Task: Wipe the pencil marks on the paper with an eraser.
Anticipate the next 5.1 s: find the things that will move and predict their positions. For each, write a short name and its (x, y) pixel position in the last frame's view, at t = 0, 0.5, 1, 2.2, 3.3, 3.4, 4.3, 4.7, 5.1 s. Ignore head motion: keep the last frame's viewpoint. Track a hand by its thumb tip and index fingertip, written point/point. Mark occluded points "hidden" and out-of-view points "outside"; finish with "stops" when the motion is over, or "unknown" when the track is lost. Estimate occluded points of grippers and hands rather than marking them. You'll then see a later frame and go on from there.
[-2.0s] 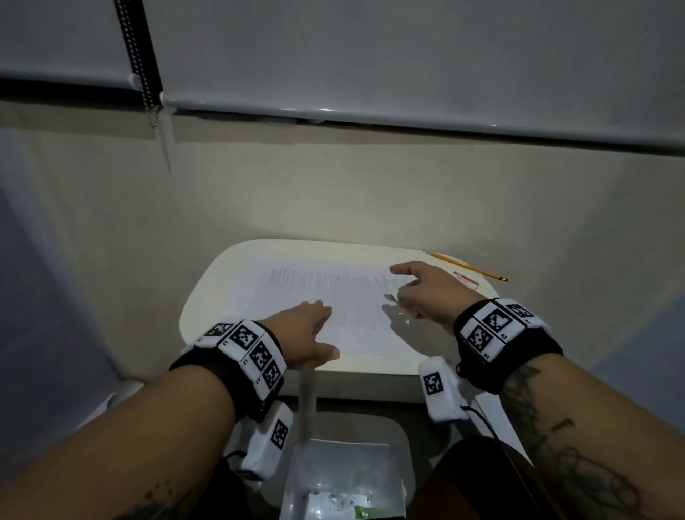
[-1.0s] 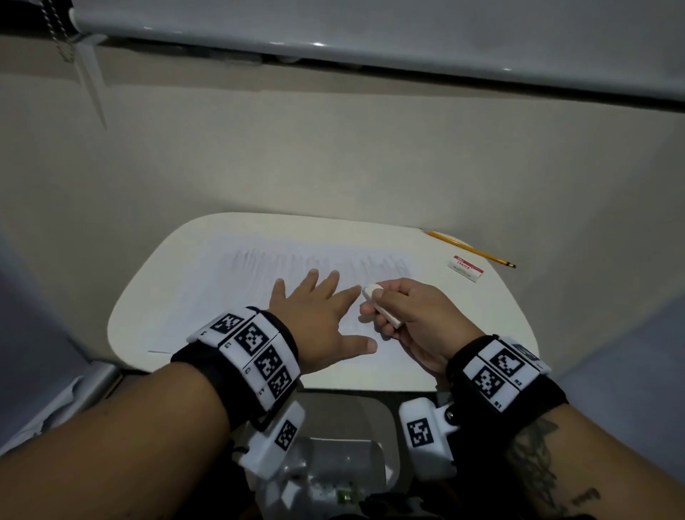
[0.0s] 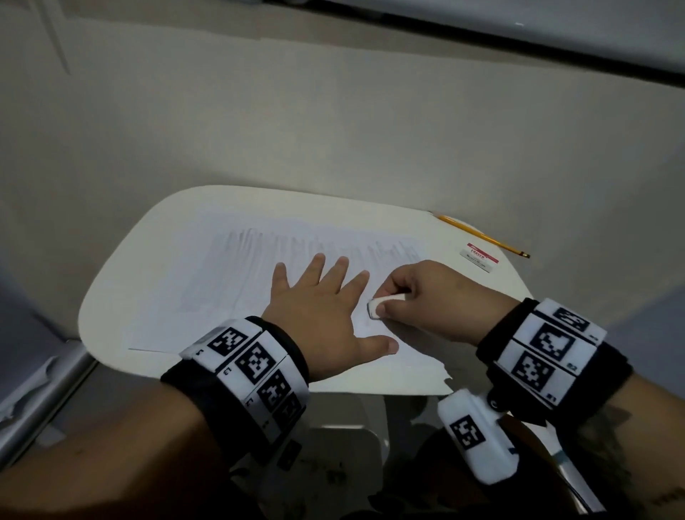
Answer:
white eraser: (383, 307) (384, 286) (380, 289) (389, 310) (388, 298) (388, 316) (397, 290) stops
left hand: (397, 339)/(366, 269) (398, 338)/(367, 267) (398, 339)/(367, 268) (409, 340)/(377, 268) (413, 348)/(375, 267) (414, 349)/(374, 266) (413, 346)/(382, 270) (414, 350)/(382, 270) (416, 351)/(382, 271)
right hand: (371, 302)/(377, 301) (375, 286)/(380, 284) (371, 291)/(376, 289) (383, 316)/(384, 312) (379, 305)/(386, 301) (383, 324)/(385, 320) (385, 292)/(395, 290) stops

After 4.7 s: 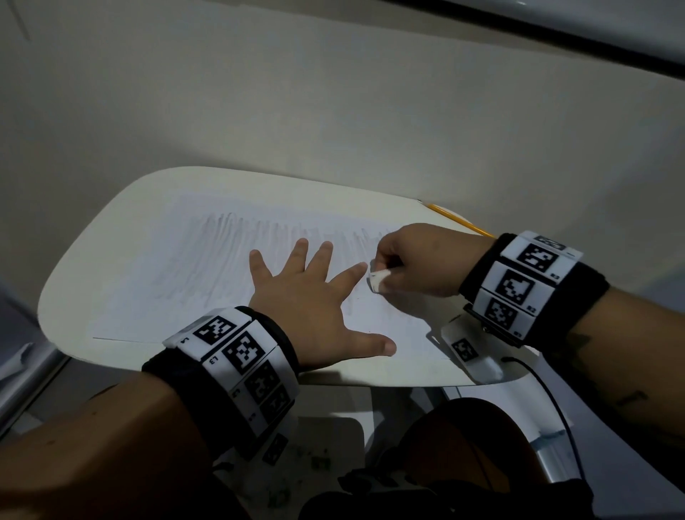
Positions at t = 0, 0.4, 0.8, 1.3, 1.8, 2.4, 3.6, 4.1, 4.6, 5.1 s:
white eraser: (378, 280) (377, 277) (384, 279) (389, 308) (398, 272) (392, 283) (390, 276) (401, 305) (401, 288) (402, 281)
left hand: (396, 341)/(367, 259) (398, 342)/(367, 260) (397, 341)/(367, 260) (395, 342)/(366, 261) (396, 343)/(364, 261) (419, 339)/(378, 259) (418, 341)/(378, 258) (418, 342)/(386, 261) stops
right hand: (366, 280)/(377, 279) (367, 278)/(378, 276) (374, 282)/(383, 279) (383, 314)/(386, 309) (385, 277)/(396, 278) (381, 289)/(389, 286) (380, 279)/(389, 277) (395, 312)/(397, 305) (391, 294)/(397, 291) (390, 283)/(398, 282)

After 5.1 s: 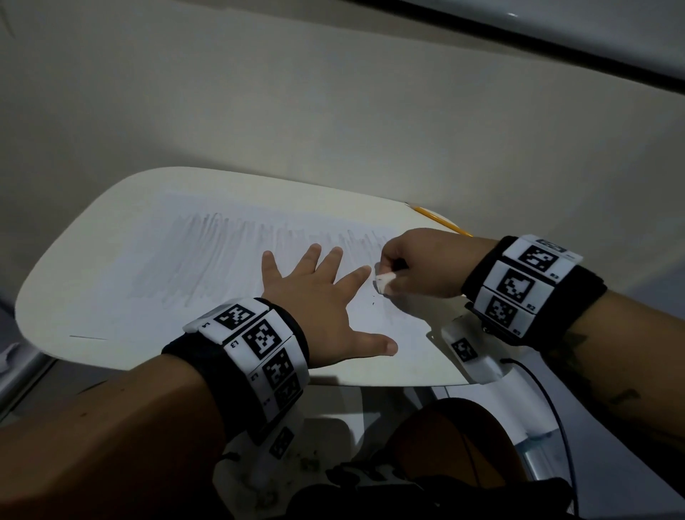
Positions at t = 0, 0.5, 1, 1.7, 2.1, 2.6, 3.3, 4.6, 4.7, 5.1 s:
white eraser: (385, 282) (391, 309) (391, 289) (396, 306) (400, 289) (397, 288) (403, 277) (408, 306) (404, 296) (405, 287)
left hand: (399, 341)/(369, 262) (399, 342)/(370, 263) (399, 342)/(370, 263) (399, 343)/(369, 262) (400, 343)/(369, 264) (417, 337)/(385, 263) stops
right hand: (373, 284)/(382, 283) (387, 316)/(389, 310) (382, 295)/(389, 291) (392, 314)/(395, 309) (392, 295)/(398, 292) (387, 293)/(393, 292) (393, 278)/(404, 277) (403, 312)/(405, 307) (397, 300)/(402, 297) (397, 291)/(404, 290)

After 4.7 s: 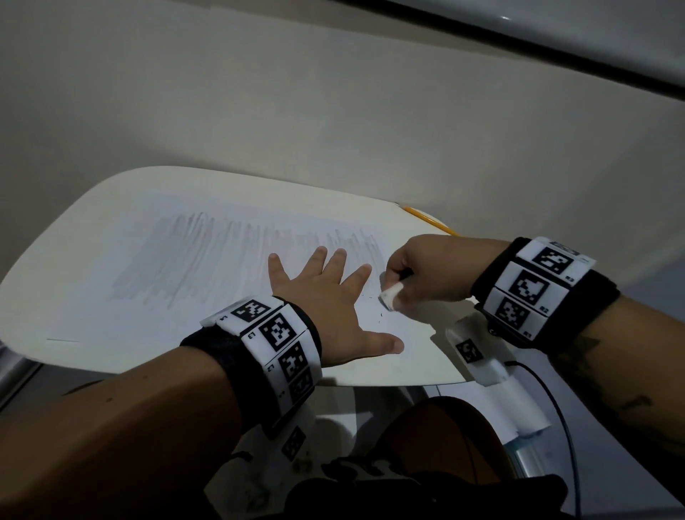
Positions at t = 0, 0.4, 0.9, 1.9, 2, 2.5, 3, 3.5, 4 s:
white eraser: (391, 296) (391, 287) (393, 279) (394, 297) (388, 281) (402, 242) (342, 265) (332, 276) (328, 287)
left hand: (405, 338)/(370, 261) (405, 339)/(369, 262) (405, 339)/(368, 262) (404, 339)/(368, 263) (404, 339)/(368, 262) (310, 261)/(311, 221) (327, 334)/(315, 254) (337, 335)/(314, 245) (336, 337)/(314, 244)
right hand: (383, 300)/(389, 297) (383, 291)/(391, 289) (382, 282)/(390, 279) (388, 300)/(394, 297) (380, 284)/(389, 282) (394, 243)/(402, 245) (332, 266)/(343, 268) (320, 279)/(330, 277) (319, 290)/(326, 286)

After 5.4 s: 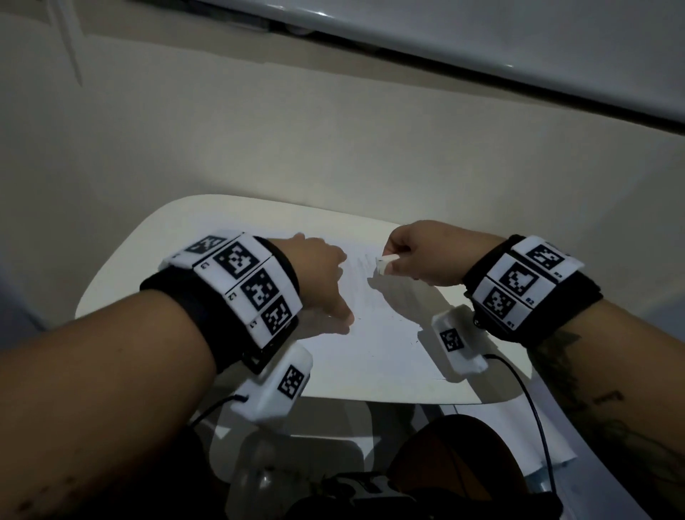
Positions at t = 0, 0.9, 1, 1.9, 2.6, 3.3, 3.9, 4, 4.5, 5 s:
white eraser: (386, 263) (353, 298) (353, 307) (399, 293) (379, 328) (394, 296) (370, 314) (377, 300) (364, 324) (363, 299)
left hand: (354, 321)/(338, 261) (338, 357)/(338, 265) (331, 359)/(338, 263) (325, 358)/(336, 264) (326, 358)/(335, 263) (327, 356)/(336, 262) (327, 357)/(336, 263) (325, 357)/(336, 263) (326, 350)/(335, 261) (328, 317)/(335, 261)
right hand: (384, 263)/(388, 262) (345, 300)/(354, 299) (339, 320)/(351, 318) (385, 266)/(366, 301) (362, 303)/(355, 328) (385, 273)/(372, 291) (355, 289)/(347, 313) (364, 273)/(358, 291) (344, 307)/(339, 335) (349, 281)/(342, 297)

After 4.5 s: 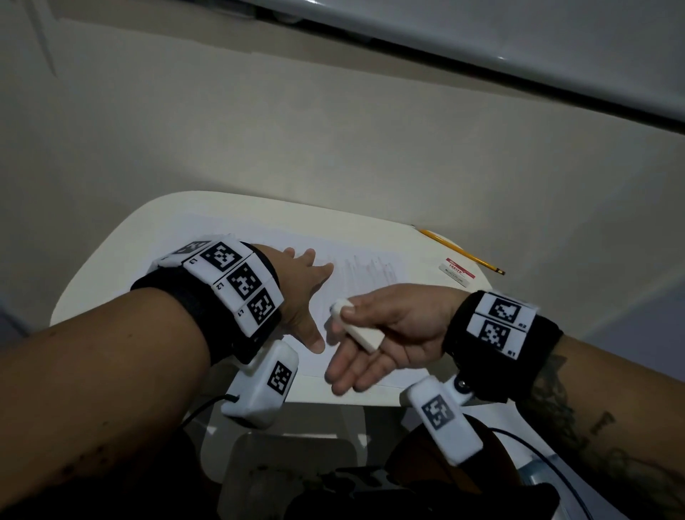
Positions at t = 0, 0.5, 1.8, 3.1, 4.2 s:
white eraser: (359, 327) (357, 300) (383, 272) (384, 250) (349, 270)
left hand: (319, 352)/(327, 260) (321, 318)/(327, 260) (317, 349)/(325, 266) (323, 347)/(328, 263) (334, 347)/(327, 263)
right hand: (337, 310)/(333, 339) (342, 282)/(335, 298) (377, 249)/(370, 262) (380, 253)/(381, 261) (338, 271)/(351, 271)

